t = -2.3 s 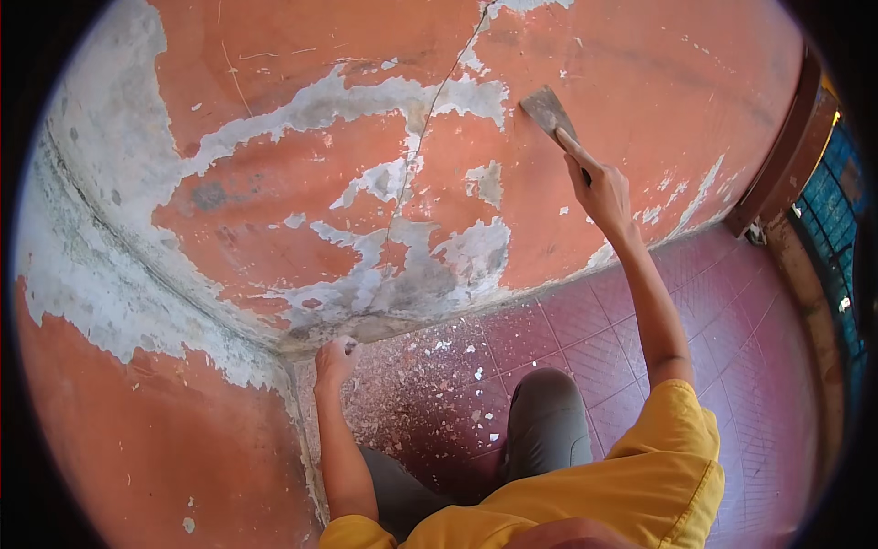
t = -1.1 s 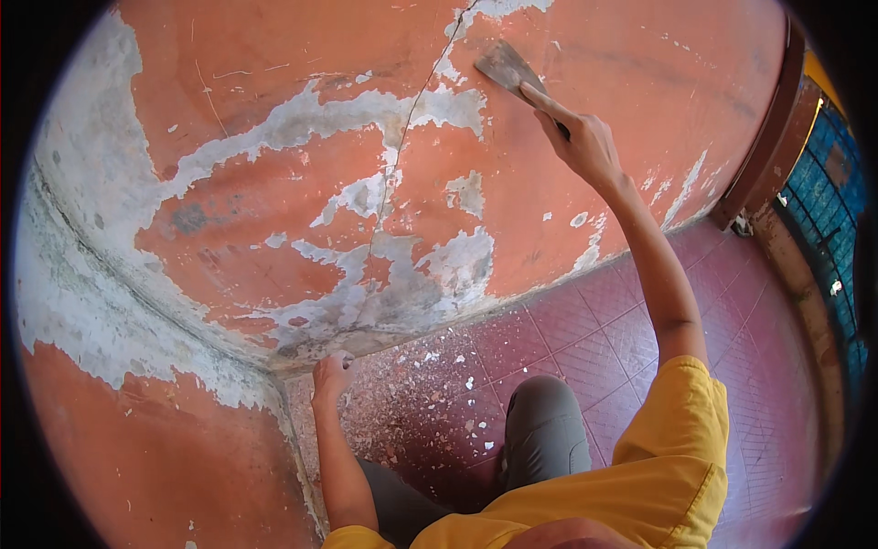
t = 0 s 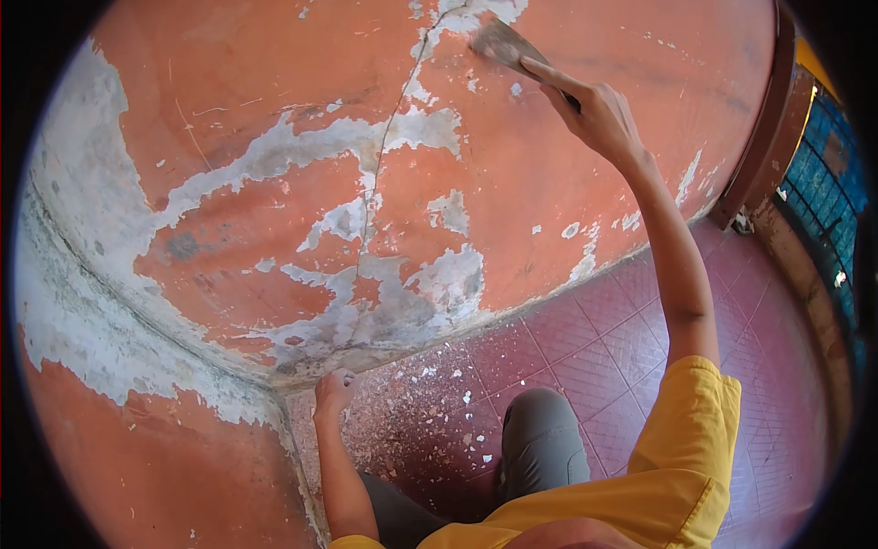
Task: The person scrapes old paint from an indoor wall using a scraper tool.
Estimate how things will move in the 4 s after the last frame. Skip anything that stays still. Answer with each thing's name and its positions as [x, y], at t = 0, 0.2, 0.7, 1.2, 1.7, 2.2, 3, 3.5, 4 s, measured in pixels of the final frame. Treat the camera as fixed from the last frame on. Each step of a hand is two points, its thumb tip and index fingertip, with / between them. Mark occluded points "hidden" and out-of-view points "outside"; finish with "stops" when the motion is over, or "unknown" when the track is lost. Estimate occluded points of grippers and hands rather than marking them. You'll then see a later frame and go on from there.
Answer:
metal paint scraper with black handle: [528, 62] [567, 111] [546, 68] [544, 67] [548, 73] [565, 25] [537, 72] [537, 60] [535, 86]
right hand: [553, 91]/[533, 63] [587, 137]/[573, 111] [566, 97]/[553, 69] [560, 94]/[551, 68] [557, 93]/[552, 65] [574, 55]/[570, 32] [550, 103]/[541, 74] [550, 89]/[544, 61] [546, 113]/[539, 84]

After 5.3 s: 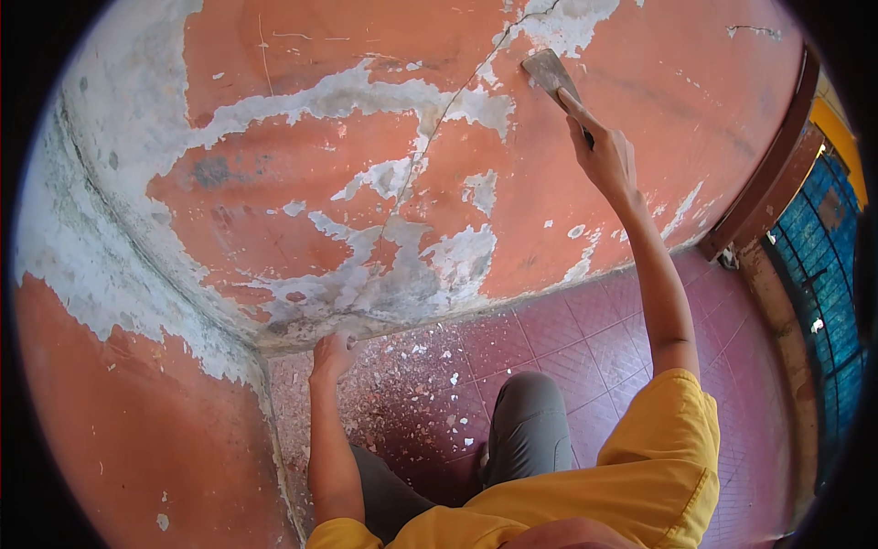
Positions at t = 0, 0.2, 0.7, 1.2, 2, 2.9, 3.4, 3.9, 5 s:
metal paint scraper with black handle: [564, 93] [533, 48] [541, 71] [637, 69] [588, 49] [568, 63] [570, 61] [547, 80] [553, 115]
right hand: [570, 114]/[560, 84] [555, 84]/[540, 54] [564, 103]/[552, 72] [649, 73]/[654, 78] [581, 53]/[609, 45] [546, 79]/[568, 66] [552, 69]/[578, 55] [525, 88]/[549, 69] [533, 122]/[563, 108]

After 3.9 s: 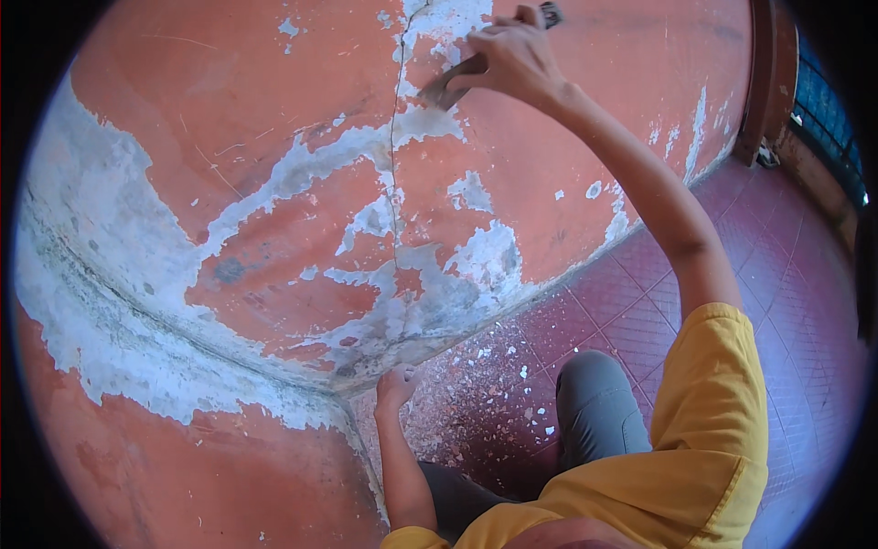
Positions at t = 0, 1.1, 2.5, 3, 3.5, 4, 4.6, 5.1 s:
metal paint scraper with black handle: [479, 63] [503, 93] [401, 329] [406, 319] [396, 331] [407, 331] [405, 327] [415, 323]
left hand: [422, 374]/[412, 373] [424, 376]/[413, 375] [407, 359]/[407, 360] [408, 369]/[407, 375] [388, 334]/[408, 335] [395, 330]/[414, 328] [395, 326]/[415, 324] [408, 321]/[427, 319]
right hand: [461, 82]/[475, 51] [488, 108]/[509, 82] [414, 349]/[411, 334] [417, 333]/[411, 324] [399, 338]/[393, 328] [408, 337]/[400, 328] [410, 335]/[403, 321] [420, 329]/[411, 317]

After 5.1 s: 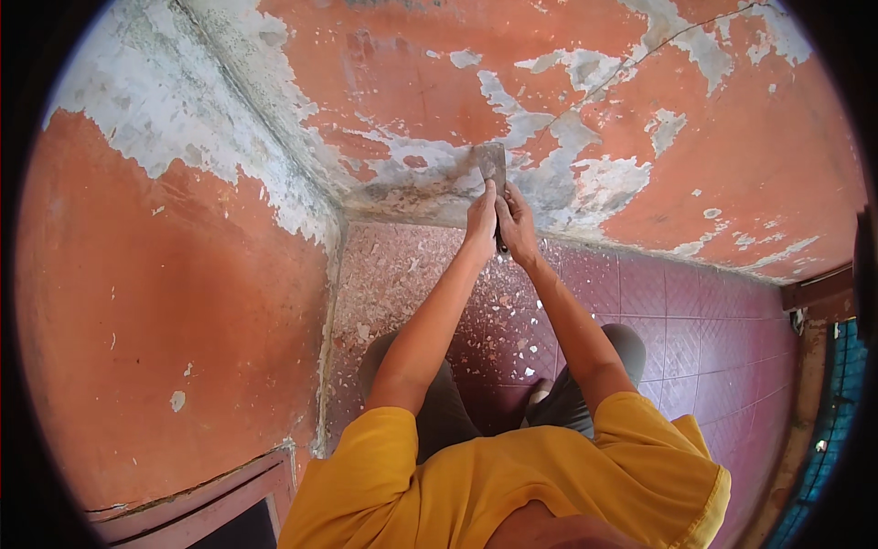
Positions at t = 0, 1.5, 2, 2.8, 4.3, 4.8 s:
metal paint scraper with black handle: [495, 189] [547, 133] [554, 112] [563, 113] [626, 102] [632, 101]
left hand: [490, 182]/[507, 193] [540, 127]/[551, 161] [543, 113]/[557, 146] [553, 109]/[564, 144] [604, 100]/[629, 113] [607, 93]/[640, 102]
right hand: [498, 198]/[495, 181] [551, 145]/[544, 127] [556, 130]/[550, 113] [561, 126]/[556, 107] [639, 114]/[631, 99] [637, 104]/[631, 98]

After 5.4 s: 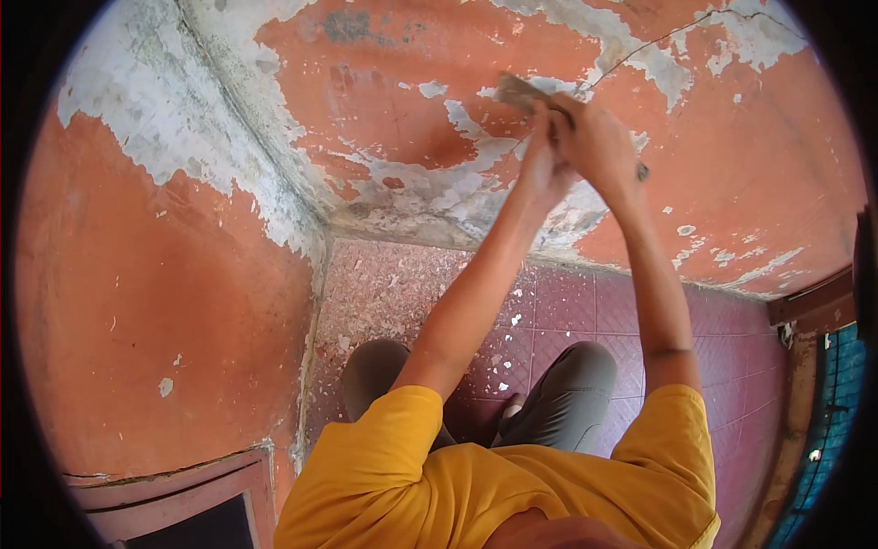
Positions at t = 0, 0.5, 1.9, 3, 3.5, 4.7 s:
metal paint scraper with black handle: [553, 114] [569, 107] [529, 111] [515, 106] [491, 106] [502, 224]
left hand: [536, 102]/[574, 107] [544, 98]/[582, 105] [513, 99]/[554, 103] [496, 96]/[539, 100] [469, 95]/[507, 93] [311, 118]/[306, 115]
right hand: [557, 110]/[556, 104] [570, 107]/[569, 99] [536, 112]/[539, 106] [513, 106]/[519, 102] [491, 108]/[497, 102] [510, 244]/[503, 224]

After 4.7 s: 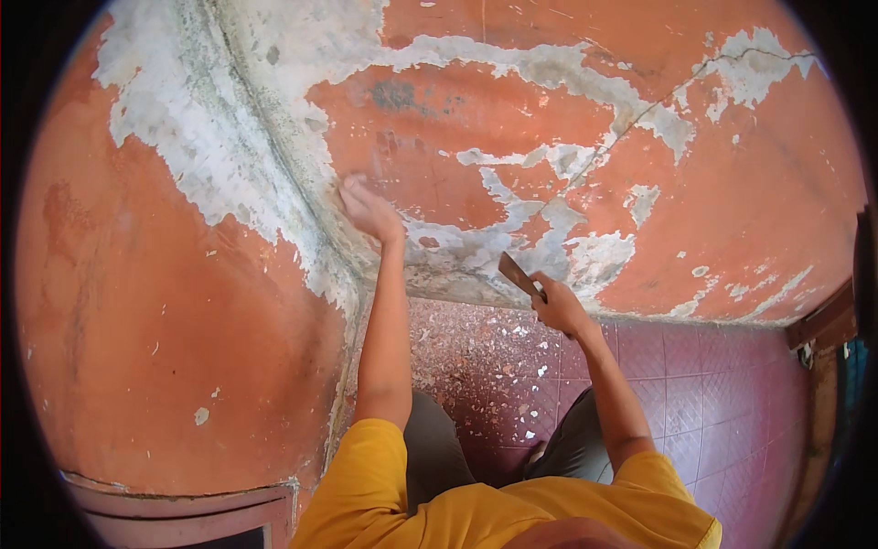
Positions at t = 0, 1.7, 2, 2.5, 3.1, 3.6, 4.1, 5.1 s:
metal paint scraper with black handle: [525, 281] [434, 191] [416, 187] [396, 163] [423, 173] [448, 172] [430, 165] [395, 180]
left hand: [348, 180]/[342, 177] [415, 261]/[427, 255] stops
right hand: [533, 299]/[526, 281] [456, 214]/[434, 185] [444, 214]/[425, 185] [422, 190]/[403, 159] [445, 197]/[427, 166] [473, 192]/[451, 163] [452, 187]/[431, 157] [427, 191]/[399, 155]

